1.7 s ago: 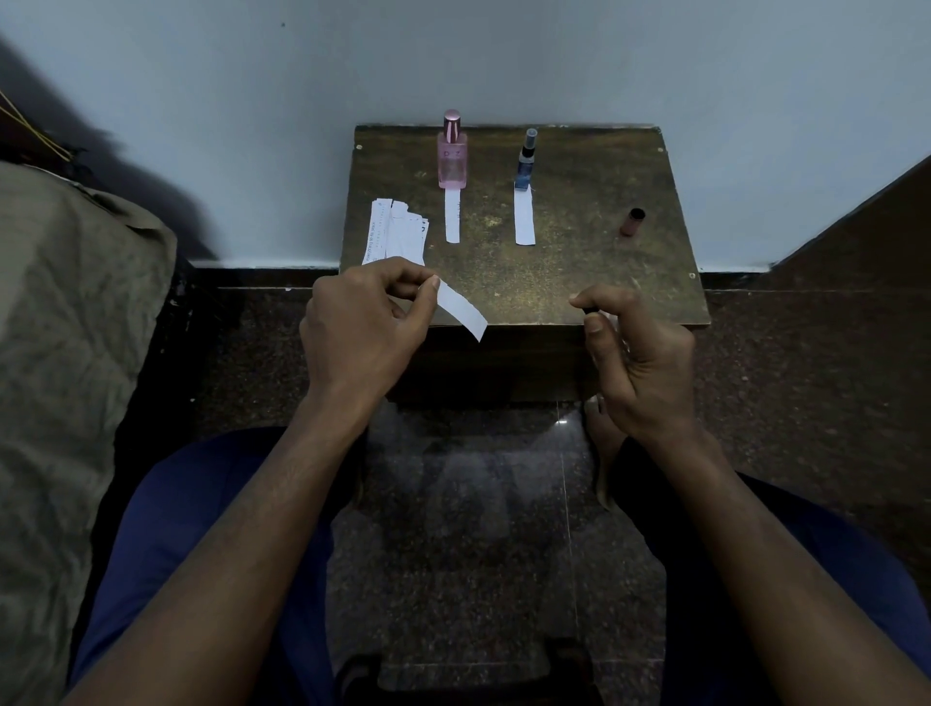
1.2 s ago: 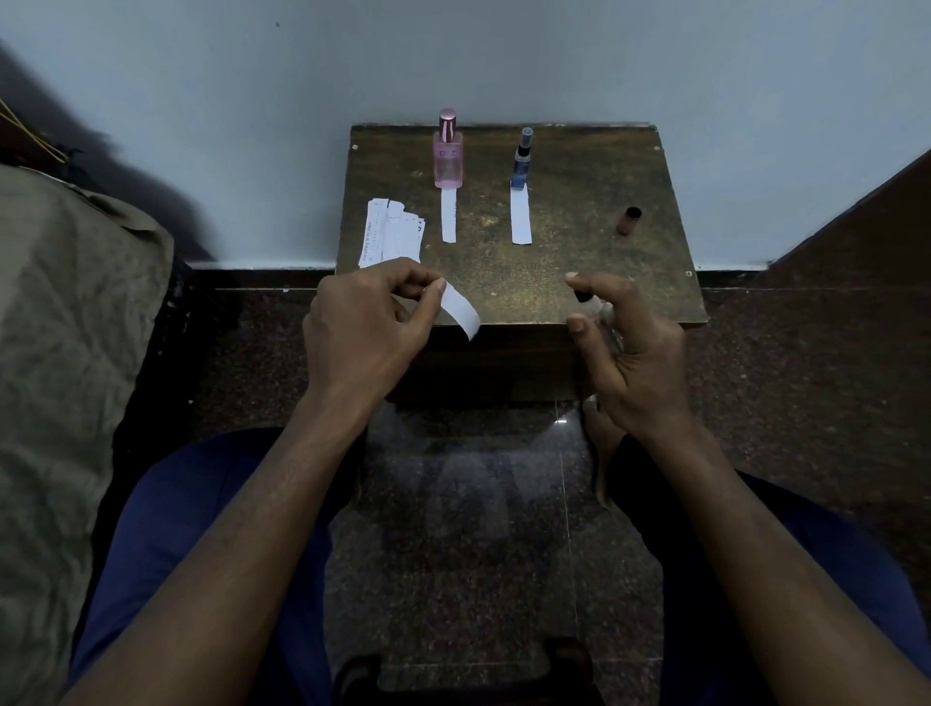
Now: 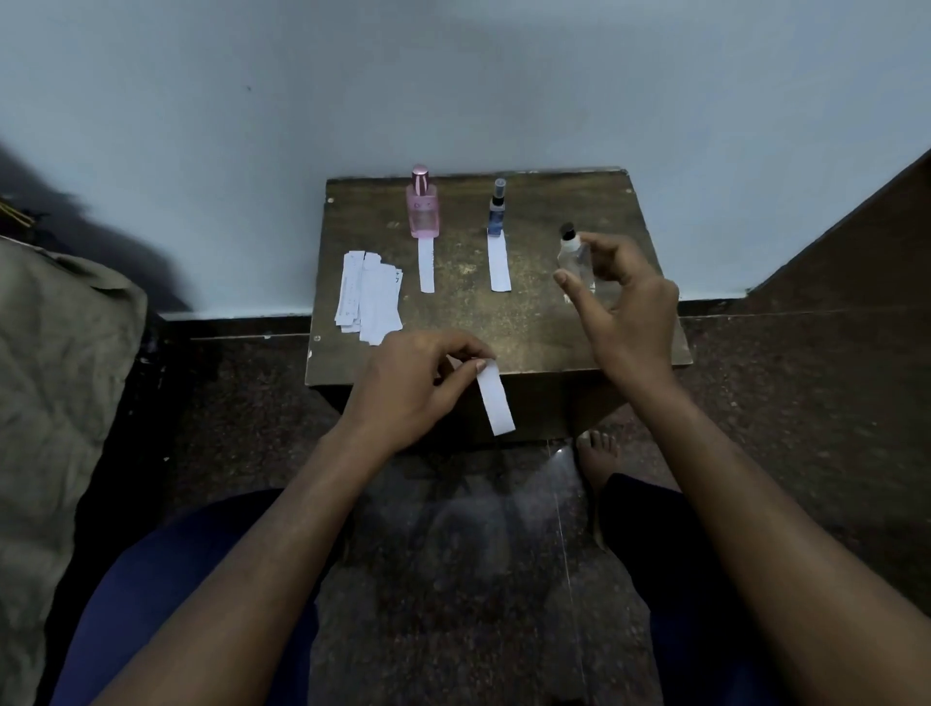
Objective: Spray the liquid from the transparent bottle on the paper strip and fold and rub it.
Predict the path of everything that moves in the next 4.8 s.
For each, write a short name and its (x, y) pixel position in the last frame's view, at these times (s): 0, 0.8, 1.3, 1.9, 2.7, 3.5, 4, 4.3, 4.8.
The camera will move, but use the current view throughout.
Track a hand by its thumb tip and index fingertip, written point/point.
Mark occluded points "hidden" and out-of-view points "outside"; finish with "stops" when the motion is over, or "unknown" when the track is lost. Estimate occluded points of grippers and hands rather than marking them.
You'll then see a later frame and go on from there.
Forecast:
white paper strip: (496, 397) (503, 369) (497, 370) (512, 401) (497, 393) (530, 415) (527, 380) (482, 414) (535, 439)
transparent spray bottle: (575, 263) (562, 212) stops
left hand: (480, 361)/(487, 353) (492, 345)/(498, 337) (490, 340)/(497, 332) (523, 370)/(509, 317) (506, 371)/(505, 329) (454, 398)/(446, 326) (462, 396)/(450, 323) (463, 402)/(451, 322) (466, 407)/(453, 319)
right hand: (562, 271)/(582, 241) (553, 214)/(573, 180) (566, 215)/(600, 163) (522, 374)/(519, 366) (508, 370)/(509, 367) (541, 399)/(548, 400) (529, 390)/(540, 385) (510, 389)/(523, 387) (548, 417)/(554, 420)

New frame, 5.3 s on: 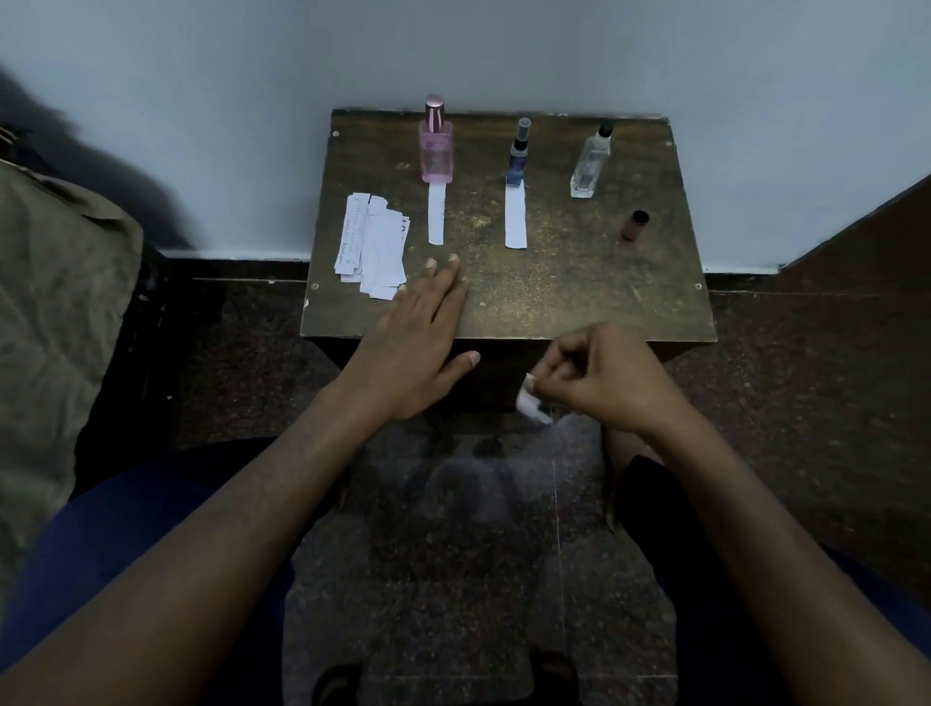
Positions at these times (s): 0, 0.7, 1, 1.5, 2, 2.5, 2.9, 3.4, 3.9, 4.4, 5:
white paper strip: (531, 405) (546, 418) (530, 413) (505, 389) (504, 344) (542, 377) (512, 377) (516, 381) (515, 379) (525, 326) (531, 306)
right hand: (529, 388)/(540, 391) (538, 396)/(544, 398) (546, 384)/(550, 386) (520, 370)/(529, 372) (515, 355)/(527, 355) (546, 363)/(551, 366) (528, 348)/(535, 350) (528, 347)/(530, 351) (522, 351)/(525, 354) (548, 306)/(558, 309) (549, 303)/(557, 303)

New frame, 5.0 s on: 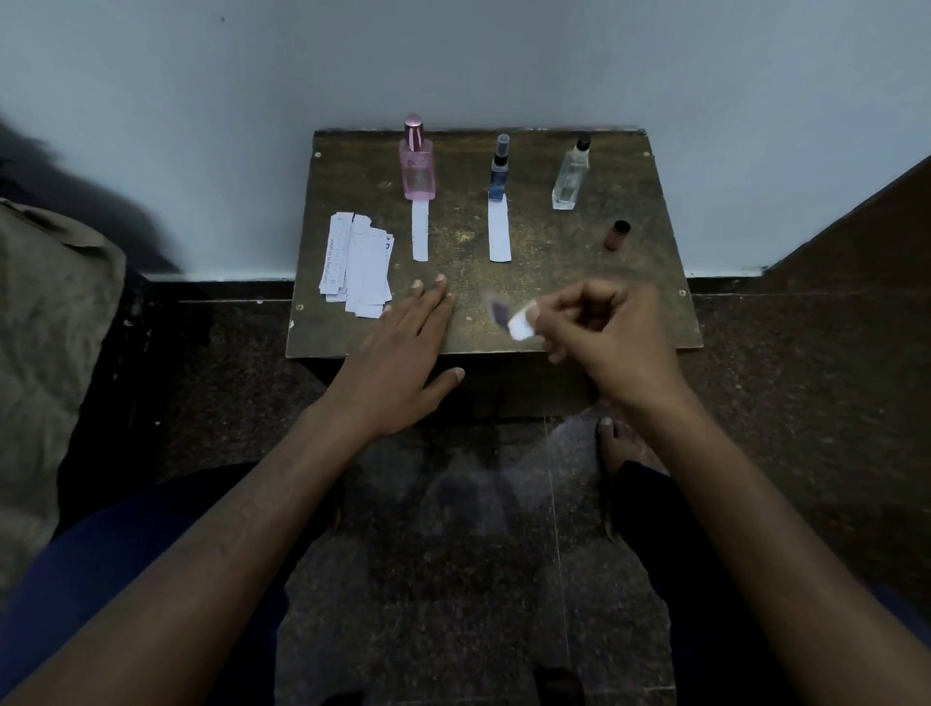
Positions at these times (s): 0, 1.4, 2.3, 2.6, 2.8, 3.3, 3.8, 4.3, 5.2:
white paper strip: (515, 320) (532, 336) (576, 295) (601, 275) (503, 350) (500, 365) (534, 288) (487, 339) (566, 332)
right hand: (533, 317)/(540, 317) (547, 335)/(554, 330) (551, 318)/(550, 316) (565, 304)/(575, 301) (546, 315)/(548, 314) (533, 326)/(536, 327) (540, 302)/(545, 304) (530, 312)/(533, 313) (573, 293)/(577, 289)

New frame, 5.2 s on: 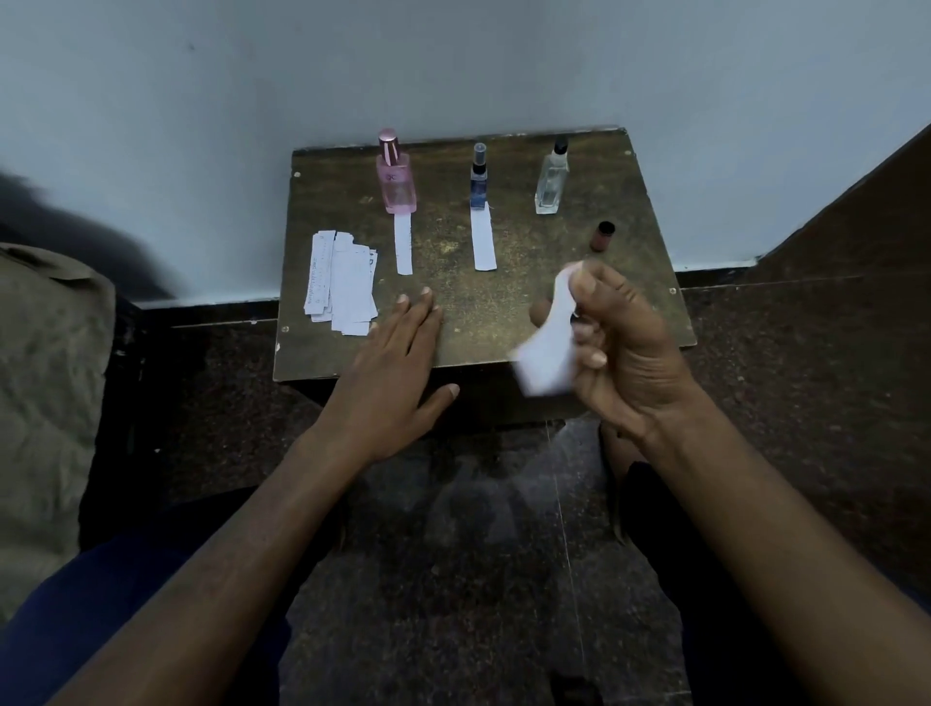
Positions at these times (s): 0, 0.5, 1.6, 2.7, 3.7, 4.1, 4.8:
white paper strip: (550, 342) (495, 367) (480, 380) (491, 377) (471, 337) (474, 319) (482, 378)
left hand: (455, 381)/(432, 300) (457, 380)/(435, 299) (451, 368)/(433, 300) (488, 352)/(490, 342) (432, 307)/(434, 298) (442, 303)/(449, 300) (452, 340)/(444, 338)
right hand: (554, 301)/(559, 297) (521, 331)/(527, 328) (514, 342)/(512, 340) (500, 347)/(507, 321) (501, 368)/(501, 359) (524, 331)/(528, 330) (508, 351)/(536, 281)

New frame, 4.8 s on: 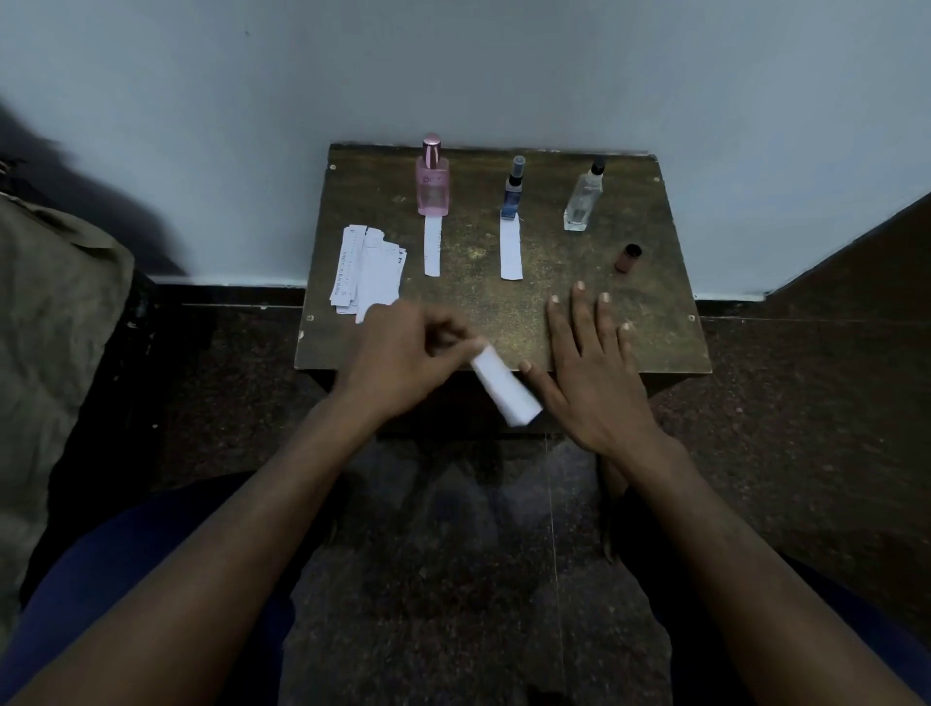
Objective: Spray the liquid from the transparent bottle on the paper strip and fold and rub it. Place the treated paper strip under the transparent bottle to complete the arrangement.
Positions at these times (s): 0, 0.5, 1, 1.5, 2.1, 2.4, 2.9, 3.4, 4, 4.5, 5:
white paper strip: (503, 386) (530, 347) (488, 337) (484, 328) (493, 301) (487, 342) (506, 318) (530, 332) (533, 348) (575, 306) (576, 298)
metallic pink bottle cap: (627, 259) (627, 259) (627, 259) (627, 259) (627, 259) (627, 259) (627, 259) (627, 259) (627, 259) (627, 259) (626, 238)
left hand: (478, 346)/(469, 343) (491, 301)/(498, 304) (463, 312)/(461, 308) (463, 308)/(462, 308) (451, 265)/(446, 269) (461, 312)/(453, 304) (469, 288)/(469, 289) (496, 297)/(497, 302) (509, 318)/(507, 309) (553, 277)/(550, 270) (567, 281)/(563, 261)
right hand: (528, 362)/(561, 296) (529, 364)/(558, 297) (527, 359)/(558, 295) (527, 359)/(557, 296) (528, 360)/(556, 295) (529, 361)/(555, 296) (530, 362)/(556, 296) (536, 368)/(556, 298) (598, 314)/(615, 279) (618, 274)/(658, 242) (615, 240)/(620, 223)

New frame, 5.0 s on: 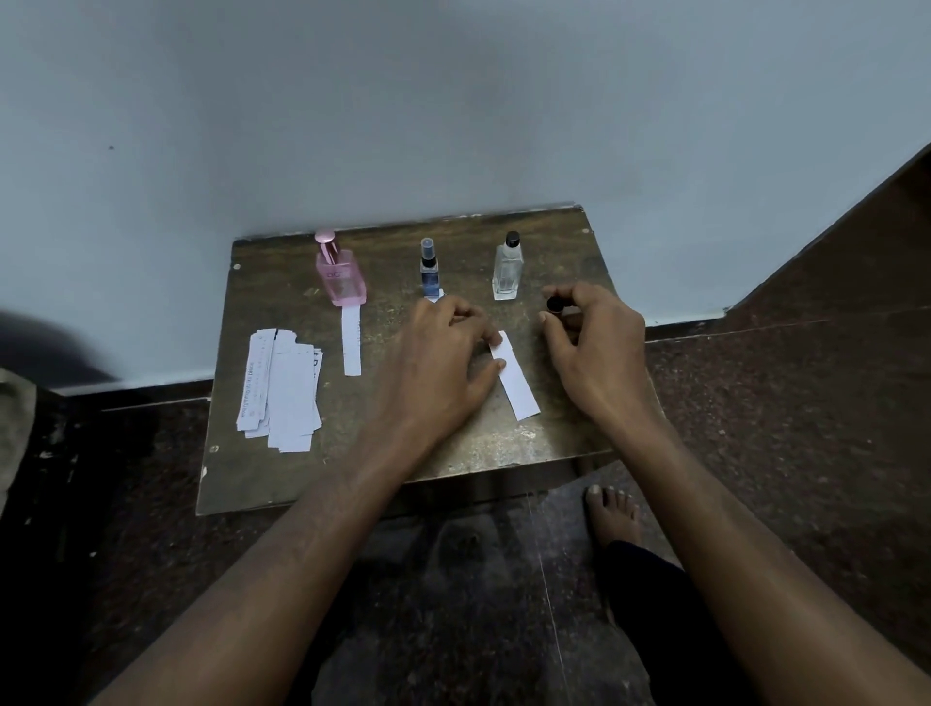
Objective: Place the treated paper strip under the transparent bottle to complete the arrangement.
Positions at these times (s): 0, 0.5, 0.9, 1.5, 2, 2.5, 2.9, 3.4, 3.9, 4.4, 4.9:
white paper strip: (514, 376) (515, 372) (515, 372) (515, 372) (515, 372) (515, 372) (512, 364) (503, 328) (504, 327) (507, 321) (509, 322)
transparent spray bottle: (508, 268) (508, 268) (508, 268) (508, 268) (508, 268) (508, 271) (535, 264) (530, 262) (522, 264) (518, 262) (505, 266)
metallic pink bottle cap: (556, 306) (561, 291) (542, 237) (510, 242) (512, 241) (513, 242) (551, 234) (545, 228) (537, 233) (534, 233) (509, 239)
left hand: (501, 359)/(493, 338) (497, 353)/(493, 321) (494, 348)/(481, 319) (488, 345)/(474, 320) (483, 350)/(470, 321) (504, 355)/(479, 320) (501, 346)/(486, 304) (489, 310)/(479, 277) (495, 338)/(484, 300) (500, 321)/(490, 282) (502, 321)/(492, 281)
right hand: (544, 309)/(547, 290) (557, 292)/(559, 276) (545, 239)/(560, 228) (518, 243)/(515, 230) (513, 256)/(515, 228) (501, 283)/(522, 235) (531, 276)/(545, 253) (525, 271)/(535, 249) (521, 277)/(529, 251) (519, 274)/(523, 244) (508, 281)/(511, 248)

